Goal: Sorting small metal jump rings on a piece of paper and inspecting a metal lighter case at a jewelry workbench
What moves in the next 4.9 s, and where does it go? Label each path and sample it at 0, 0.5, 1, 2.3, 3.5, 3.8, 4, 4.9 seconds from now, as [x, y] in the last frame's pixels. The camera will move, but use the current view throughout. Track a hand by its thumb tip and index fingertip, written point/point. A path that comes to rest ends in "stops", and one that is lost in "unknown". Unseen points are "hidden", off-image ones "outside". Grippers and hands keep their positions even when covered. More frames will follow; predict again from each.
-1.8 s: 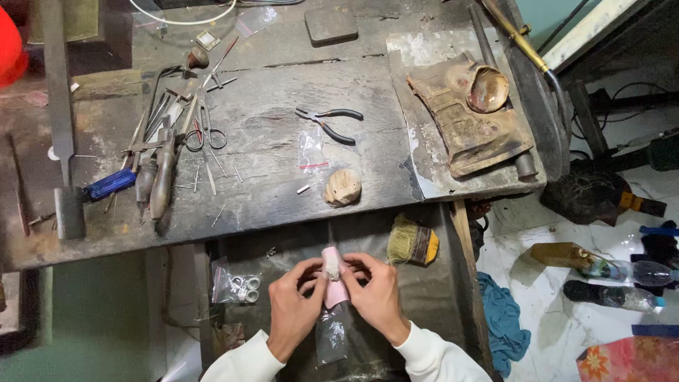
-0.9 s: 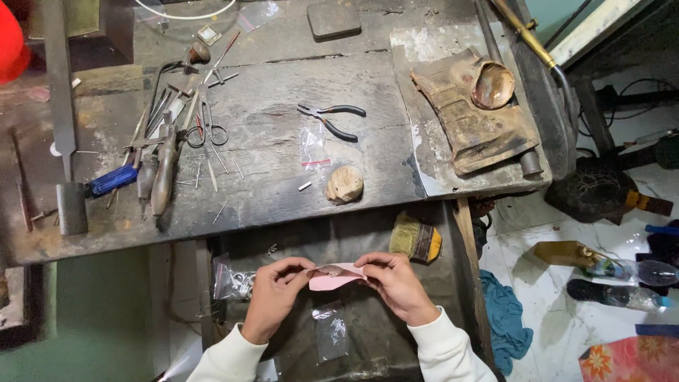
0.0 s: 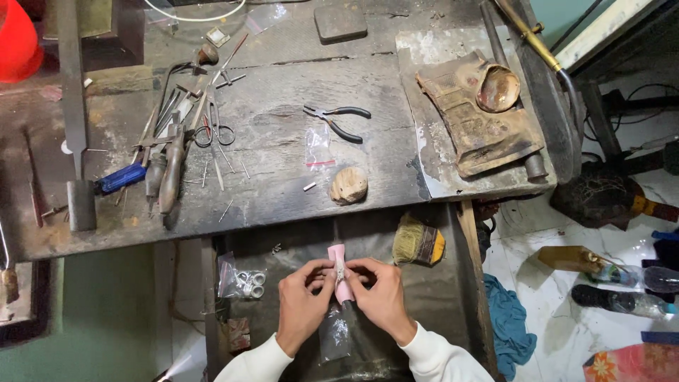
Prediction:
pink square of paper: [341, 274] [337, 275] [337, 281] [324, 277] stops
small zip bag with red seal: [318, 147] [318, 147] [318, 147] [318, 147] [318, 147] [318, 147] [320, 170] [330, 291]
left hand: [335, 272]/[338, 266] [334, 272]/[335, 266] [314, 277]/[314, 269] [309, 339]/[329, 309] [397, 379]/[390, 371] [278, 204]/[315, 186] [308, 151]/[351, 152] [339, 310]/[325, 277]
right hand: [346, 271]/[343, 267] [342, 273]/[342, 264] [343, 275]/[344, 270] [322, 280]/[319, 273] [296, 360]/[275, 349] [362, 297]/[360, 287] [362, 295]/[362, 280] [333, 292]/[332, 286]

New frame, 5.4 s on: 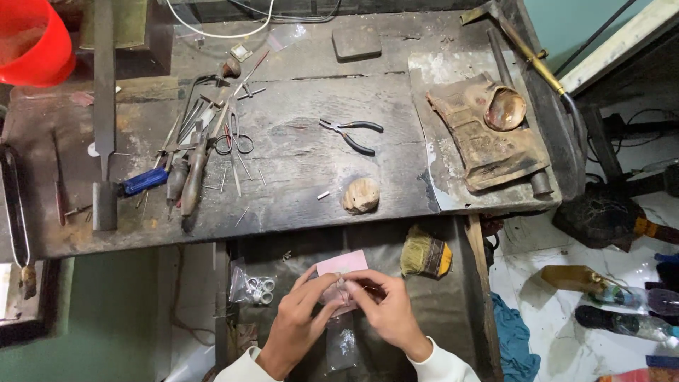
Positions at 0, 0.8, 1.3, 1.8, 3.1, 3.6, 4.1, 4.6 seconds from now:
pink square of paper: [344, 266] [344, 266] [344, 266] [341, 282] [342, 287] [344, 289] [347, 291] [336, 300]
small zip bag with red seal: [339, 296] [340, 302] [337, 303] [308, 287] [307, 276] [305, 277] [305, 280] [310, 283]
left hand: [341, 300]/[336, 280] [344, 313]/[343, 302] [337, 310]/[337, 304] [322, 286]/[312, 279] [314, 285]/[307, 264] [315, 285]/[306, 254] [320, 289]/[308, 255] [318, 290]/[316, 259]
right hand: [348, 285]/[342, 280] [350, 297]/[347, 283] [338, 300]/[342, 289] [317, 306]/[359, 252] [347, 297]/[349, 266] [344, 296]/[344, 280] [349, 293]/[352, 287] [351, 304]/[339, 287]

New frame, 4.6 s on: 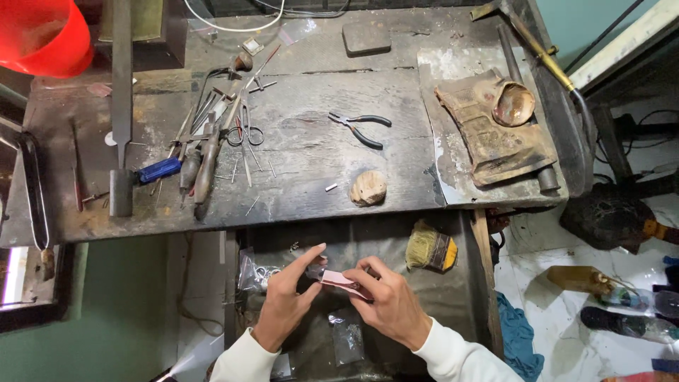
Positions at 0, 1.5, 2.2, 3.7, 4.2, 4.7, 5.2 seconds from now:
pink square of paper: [343, 283] [341, 283] [339, 281] [342, 285] [349, 288] [371, 250] [371, 264]
small zip bag with red seal: [316, 272] [327, 273] [324, 273] [326, 272] [324, 273] [324, 262] [365, 222]
left hand: [324, 279]/[322, 248] [336, 281]/[328, 245] [337, 281]/[328, 245] [335, 282]/[329, 245] [335, 282]/[328, 245] [346, 268]/[315, 230] [363, 240]/[360, 217]
right hand: [355, 293]/[344, 276] [343, 288]/[346, 271] [339, 283]/[344, 272] [342, 287]/[338, 256] [373, 291]/[350, 255] [370, 287]/[377, 262] [365, 239]/[372, 228]

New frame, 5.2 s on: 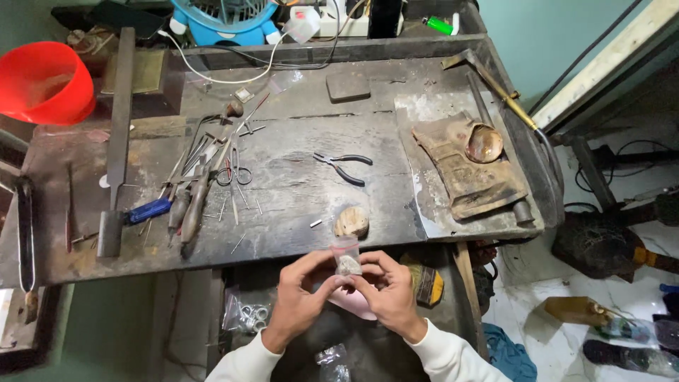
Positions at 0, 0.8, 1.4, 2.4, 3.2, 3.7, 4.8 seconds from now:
small zip bag with red seal: [347, 259] [340, 263] [335, 270] [340, 271] [344, 275] [341, 271] [338, 273]
left hand: [345, 277]/[342, 255] [344, 285]/[339, 255] [328, 267]/[331, 267] [329, 268]/[332, 266] [337, 276]/[340, 272] [329, 269]/[331, 269] [347, 283]/[331, 262]

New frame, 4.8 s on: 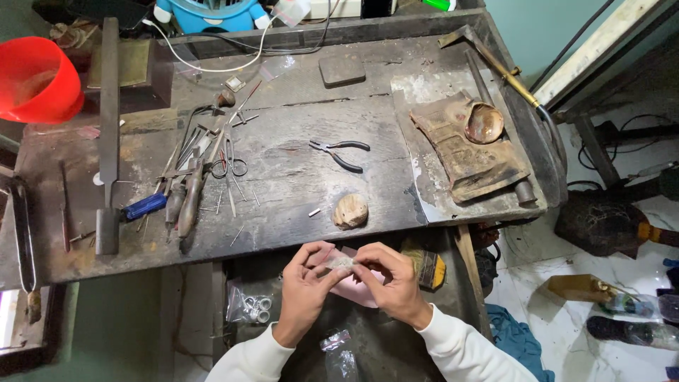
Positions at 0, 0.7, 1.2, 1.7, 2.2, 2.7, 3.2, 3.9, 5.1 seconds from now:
small zip bag with red seal: [339, 261] [342, 258] [341, 260] [342, 257] [347, 259] [351, 272] [355, 259] [359, 271] hidden
pile of tiny metal jump rings: [342, 263] [346, 265] [347, 264] [344, 262] [348, 262] [357, 275] [360, 266] [364, 279] hidden
left hand: [349, 271]/[332, 250] [344, 269]/[347, 270] [346, 272]/[340, 251] [328, 256]/[336, 247] [336, 260]/[340, 255] [321, 266]/[316, 248] [329, 269]/[331, 248] [340, 334]/[358, 339] [284, 277]/[296, 264]
right hand: [355, 265]/[355, 263] [356, 265]/[356, 264] [363, 262]/[360, 261] [359, 262]/[358, 262] [362, 262]/[361, 259] [357, 272]/[361, 273] [371, 271]/[360, 252] [346, 344]/[323, 322] [359, 247]/[351, 230]

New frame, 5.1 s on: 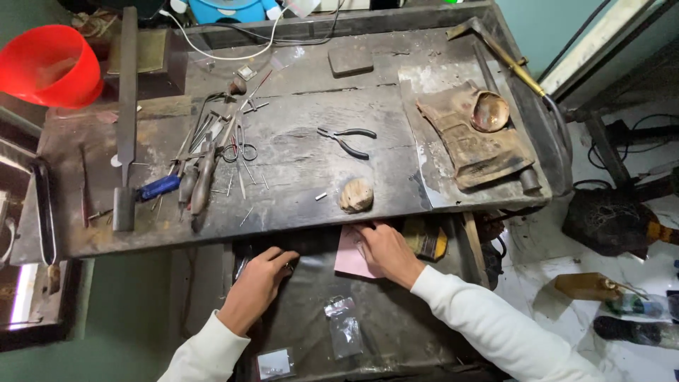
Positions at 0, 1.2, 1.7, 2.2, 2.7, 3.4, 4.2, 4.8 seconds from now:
clear bag of silver finger rings: [243, 268] [243, 268] [243, 268] [264, 280] [277, 270] [288, 265] [296, 262] [283, 262]
left hand: [286, 268]/[299, 257] [355, 267]/[338, 260] [332, 264]/[332, 245] [249, 276]/[257, 268] [255, 279]/[280, 257] [285, 268]/[277, 246] [306, 275]/[296, 248] [312, 259]/[305, 248]
right hand: [361, 242]/[354, 225] [358, 254]/[356, 245] [363, 258]/[360, 247] [359, 261]/[356, 262] [365, 256]/[364, 257] [361, 261]/[360, 263] stops

